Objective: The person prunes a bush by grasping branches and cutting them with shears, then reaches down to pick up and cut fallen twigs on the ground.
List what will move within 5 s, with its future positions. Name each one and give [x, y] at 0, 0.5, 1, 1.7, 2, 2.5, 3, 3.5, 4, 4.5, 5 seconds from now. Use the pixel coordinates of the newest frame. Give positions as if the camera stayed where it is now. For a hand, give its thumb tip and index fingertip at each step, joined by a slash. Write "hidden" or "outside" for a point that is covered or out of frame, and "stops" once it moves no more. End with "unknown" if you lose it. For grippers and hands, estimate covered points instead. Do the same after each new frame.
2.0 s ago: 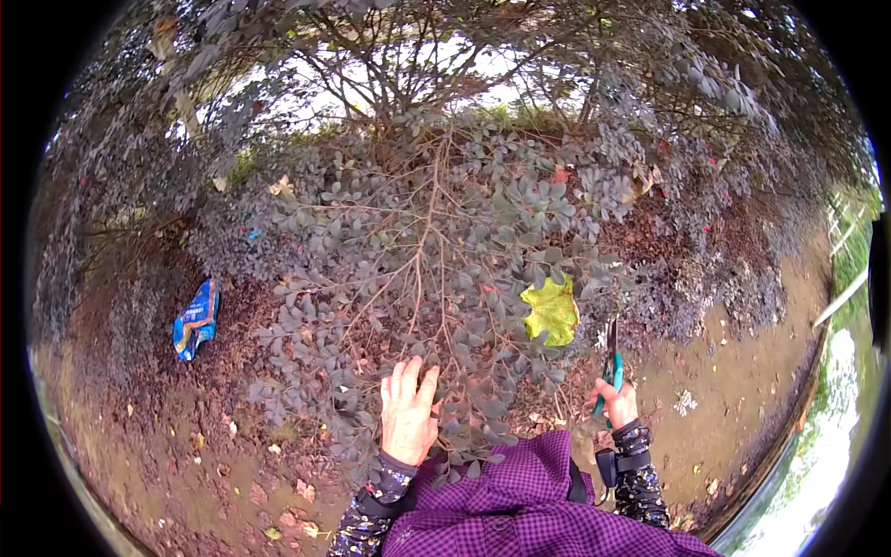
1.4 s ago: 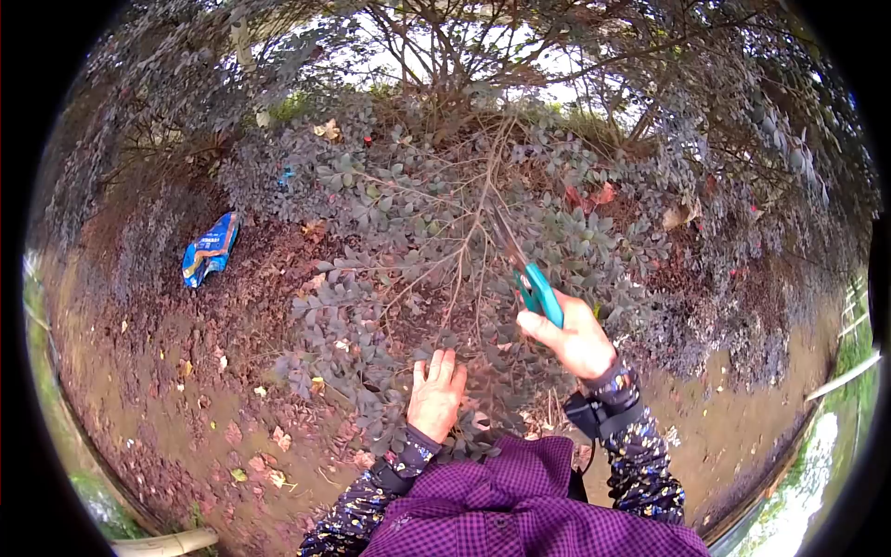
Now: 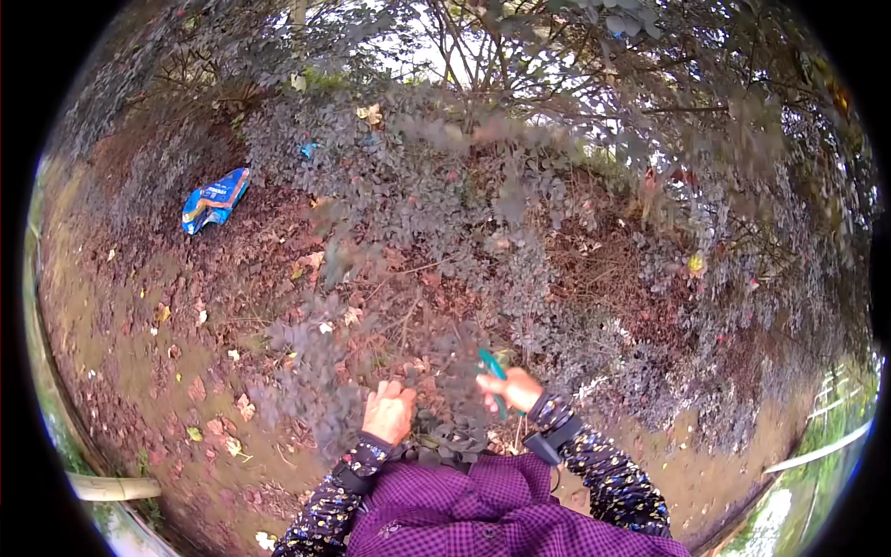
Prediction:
teal-handled pruning shears: [486, 362] [540, 436] [529, 468] [530, 458] [533, 474] [534, 470] [535, 467] [675, 319] [699, 193] [684, 130] [675, 128]
wide forked purple-leaved branch: [369, 348] [348, 349] hidden hidden hidden hidden hidden hidden hidden hidden hidden
long branch with purple and green leaves: hidden hidden [837, 120] [837, 120] [837, 120] [813, 95] outside outside outside outside outside
left hand: [408, 406]/[409, 396] [334, 381]/[336, 383] [417, 309]/[423, 297] [572, 185]/[598, 180] [819, 213]/[831, 223] [867, 203]/[863, 195] [723, 16]/[726, 19] [575, 23]/[592, 22] [547, 40]/[579, 32] [526, 45]/[552, 36] [522, 49]/[561, 31]
right hand: [480, 376]/[487, 390] [528, 435]/[534, 444] [526, 462]/[526, 463] [529, 448]/[536, 434] [530, 450]/[535, 440] [531, 458]/[532, 455] [528, 460]/[525, 463] [663, 342]/[653, 337] [699, 215]/[671, 211] [691, 138]/[652, 122] [679, 134]/[652, 124]

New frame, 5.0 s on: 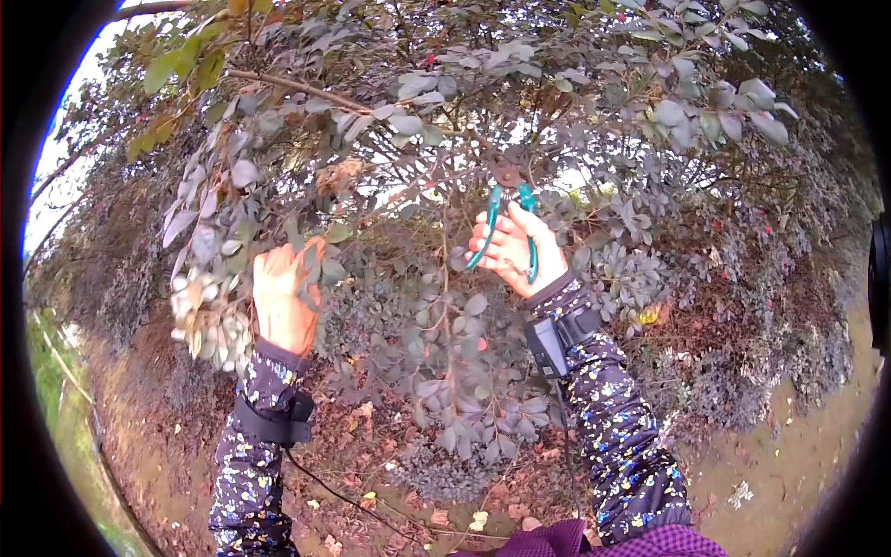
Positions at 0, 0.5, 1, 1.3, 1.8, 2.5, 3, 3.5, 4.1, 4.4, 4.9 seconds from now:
teal-handled pruning shears: [511, 199] [487, 208] [491, 211] [518, 275] [580, 448] [592, 525] outside [593, 513] [603, 504] [607, 513] [607, 515]
long branch with purple and green leaves: [253, 153] [266, 153] [287, 173] [280, 237] [247, 397] [356, 478] [408, 442] hidden hidden hidden hidden
forked purple-leaved branch: hidden hidden hidden hidden hidden [471, 304] [471, 304] [471, 304] [471, 304] [471, 304] [489, 333]
left hand: [304, 277]/[316, 241] [443, 148]/[437, 117] [427, 168]/[421, 171] [386, 188]/[375, 197] [262, 395]/[260, 397] [384, 482]/[381, 479] [452, 465]/[455, 452] [454, 457]/[465, 453] [498, 332]/[510, 338] [486, 170]/[477, 143] [498, 348]/[502, 327]
right hand: [518, 202]/[485, 215] [486, 208]/[463, 226] [496, 211]/[474, 233] [528, 288]/[513, 306] [573, 462]/[566, 467] [577, 527]/[574, 539] outside [577, 517]/[581, 528] [590, 504]/[586, 517] [587, 525]/[591, 527] [593, 523]/[596, 520]

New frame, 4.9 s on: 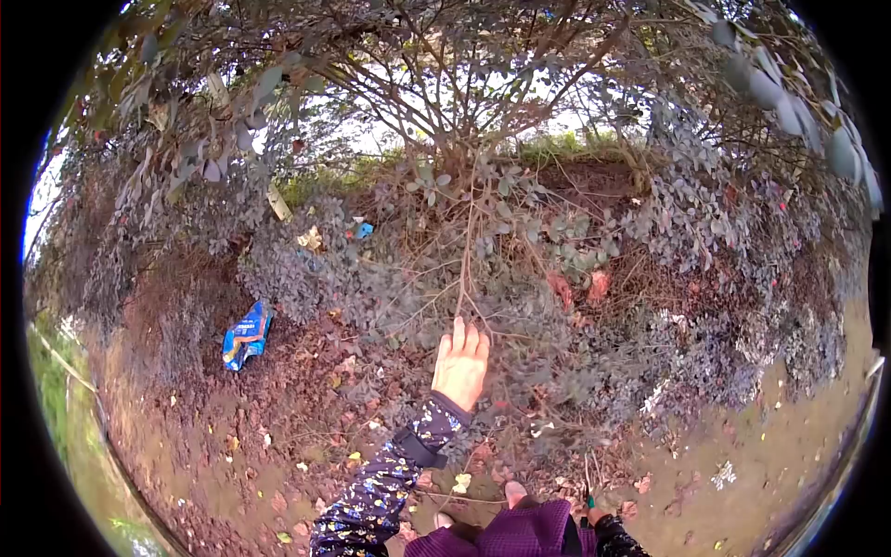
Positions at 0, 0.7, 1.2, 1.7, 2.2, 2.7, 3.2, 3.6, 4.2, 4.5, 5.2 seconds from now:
teal-handled pruning shears: [590, 501] [573, 477] [613, 421] [497, 335] [475, 334] [478, 332] [533, 442] [580, 518] hidden hidden [534, 440]
forked purple-leaved branch: [466, 327] [447, 340] [453, 346] [455, 342] [454, 339] [455, 333] [443, 417] [384, 514] [427, 448] [414, 425] [414, 425]
left hand: [474, 355]/[480, 330] [446, 371]/[451, 342] [449, 376]/[454, 346] [452, 374]/[455, 347] [452, 373]/[450, 344] [453, 369]/[452, 341] [389, 439]/[388, 429] [371, 516]/[368, 516] [401, 486]/[396, 471] [377, 518]/[375, 508] [392, 478]/[387, 472]
right hand: [576, 508]/[579, 504] [558, 489]/[561, 491] [596, 434]/[600, 431] [497, 368]/[511, 355] [471, 350]/[488, 364] [475, 342]/[483, 356] [524, 458]/[529, 465] [573, 523]/[569, 534] [561, 541]/[560, 533] [553, 541]/[552, 533] [529, 447]/[540, 455]

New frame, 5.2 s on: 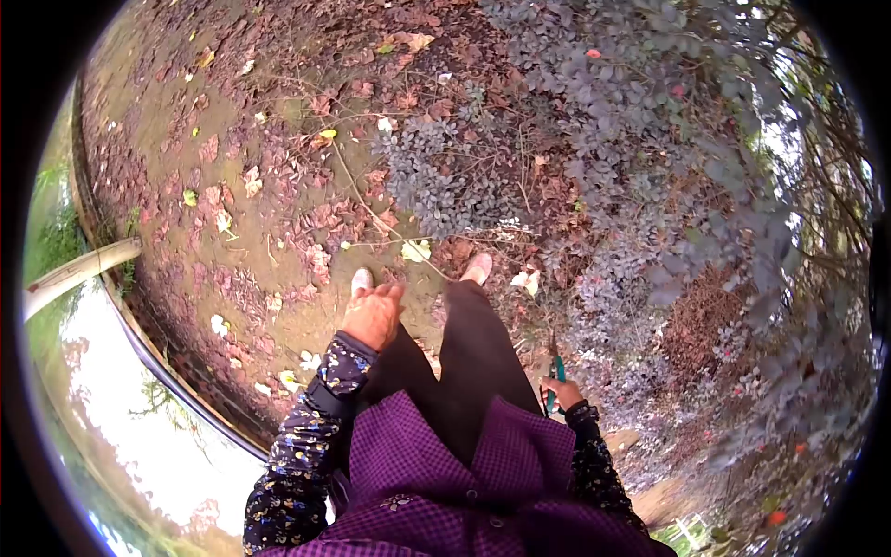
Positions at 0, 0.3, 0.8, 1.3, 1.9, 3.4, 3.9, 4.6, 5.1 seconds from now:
teal-handled pruning shears: [555, 369] [580, 357] [548, 367] [638, 288] [661, 233] [655, 210] [652, 198] [548, 300] [577, 298]
small leafy sprig: hidden hidden hidden hidden [603, 211] [610, 195] [610, 196] [484, 194] [482, 173]
left hand: [397, 304]/[395, 287] [460, 307]/[468, 292] [391, 253]/[396, 244] [480, 192]/[478, 184] [565, 229]/[565, 217] [594, 188]/[589, 193] [596, 191]/[589, 198] [454, 204]/[451, 209] [486, 186]/[484, 181]
right hand: [547, 372]/[544, 384] [568, 360]/[566, 371] [539, 369]/[534, 381] [627, 296]/[627, 302] [652, 239]/[653, 248] [646, 217]/[652, 225] [645, 203]/[652, 213] [542, 305]/[544, 317] [567, 304]/[567, 314]

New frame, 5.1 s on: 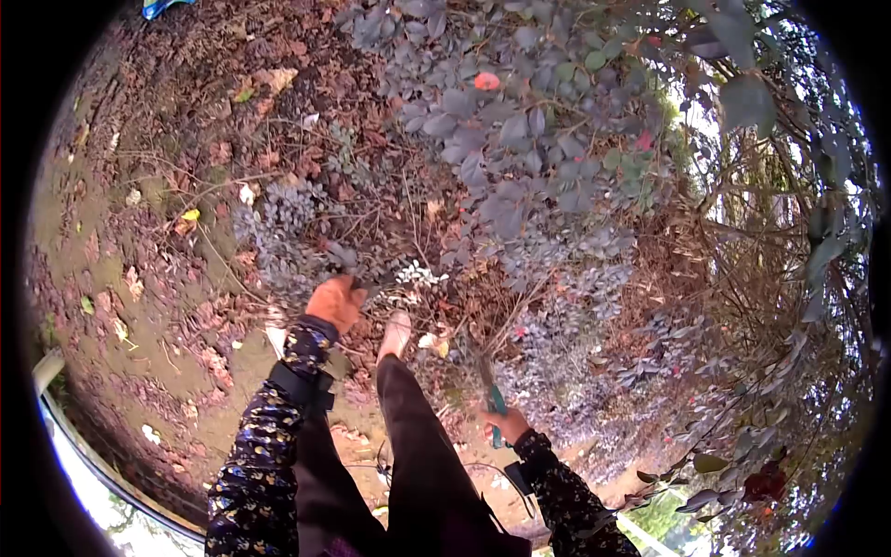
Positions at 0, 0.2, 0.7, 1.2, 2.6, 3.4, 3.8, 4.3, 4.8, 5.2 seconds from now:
teal-handled pruning shears: [493, 397] [496, 403] [587, 290] [643, 192] [630, 210] [621, 195] [592, 234] [499, 356] [584, 303] [603, 254]
purple sprig with pale leaf undersides: [522, 195] [522, 195] [559, 198] [555, 194] [532, 206] [534, 205] [499, 205] [381, 249] [372, 250] [372, 250]
short gray-green leafy twig: hidden hidden hidden hidden hidden hidden hidden [566, 216] [564, 215] [546, 222]
left hand: [354, 287]/[352, 277] [413, 217]/[402, 195] [563, 178]/[540, 149] [541, 193]/[535, 180] [509, 198]/[501, 187] [513, 199]/[502, 195] [481, 210]/[476, 206] [391, 248]/[388, 226] [547, 224]/[533, 197] [523, 222]/[513, 216]
right hand: [482, 408]/[484, 417] [484, 414]/[486, 422] [571, 310]/[564, 305] [625, 214]/[617, 195] [628, 224]/[605, 211] [612, 207]/[593, 202] [579, 251]/[572, 263] [490, 369]/[490, 377] [581, 339]/[573, 326] [603, 264]/[583, 273]

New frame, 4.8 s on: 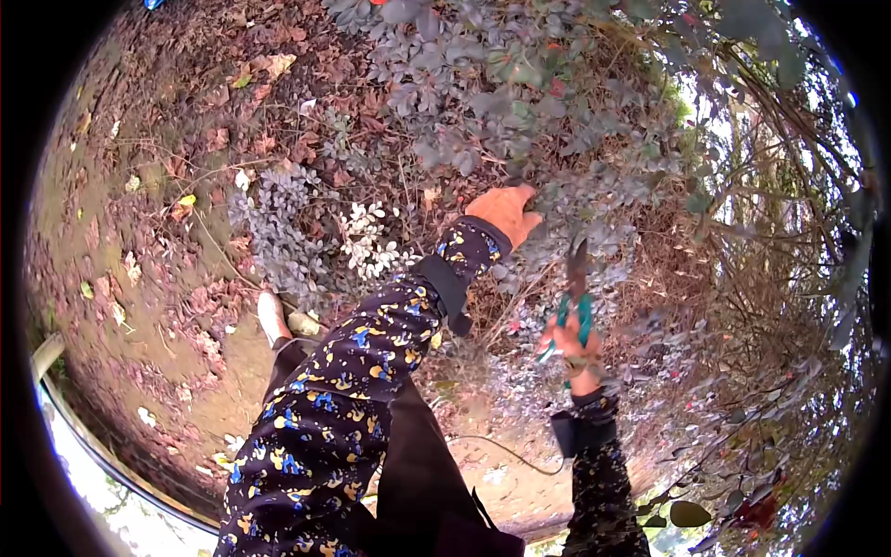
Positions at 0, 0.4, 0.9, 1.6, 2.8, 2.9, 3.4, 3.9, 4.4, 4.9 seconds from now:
teal-handled pruning shears: [575, 304] [602, 251] [590, 229] [449, 401] [555, 299] [556, 293] [484, 351] [396, 415] [409, 417] [487, 353]
short gray-green leafy twig: [557, 206] [536, 213] [540, 206] [291, 293] hidden hidden hidden hidden hidden hidden
small dark-leaved twig: hidden hidden hidden [547, 249] [526, 262] [524, 265] [432, 305] [213, 335] hidden hidden
left hand: [537, 216]/[524, 186] [511, 212]/[501, 205] [517, 218]/[509, 216] [296, 311]/[290, 309] [499, 281]/[495, 278] [496, 283]/[492, 280] [395, 300]/[388, 299] [208, 340]/[205, 335] [390, 236]/[377, 208] [491, 196]/[492, 207]
right hand: [569, 343]/[561, 328] [601, 261]/[578, 270] [591, 234]/[571, 247] [446, 414]/[444, 426] [546, 308]/[539, 316] [547, 304]/[540, 312] [475, 368]/[477, 380] [386, 424]/[393, 438] [397, 423]/[400, 434] [473, 363]/[471, 369]

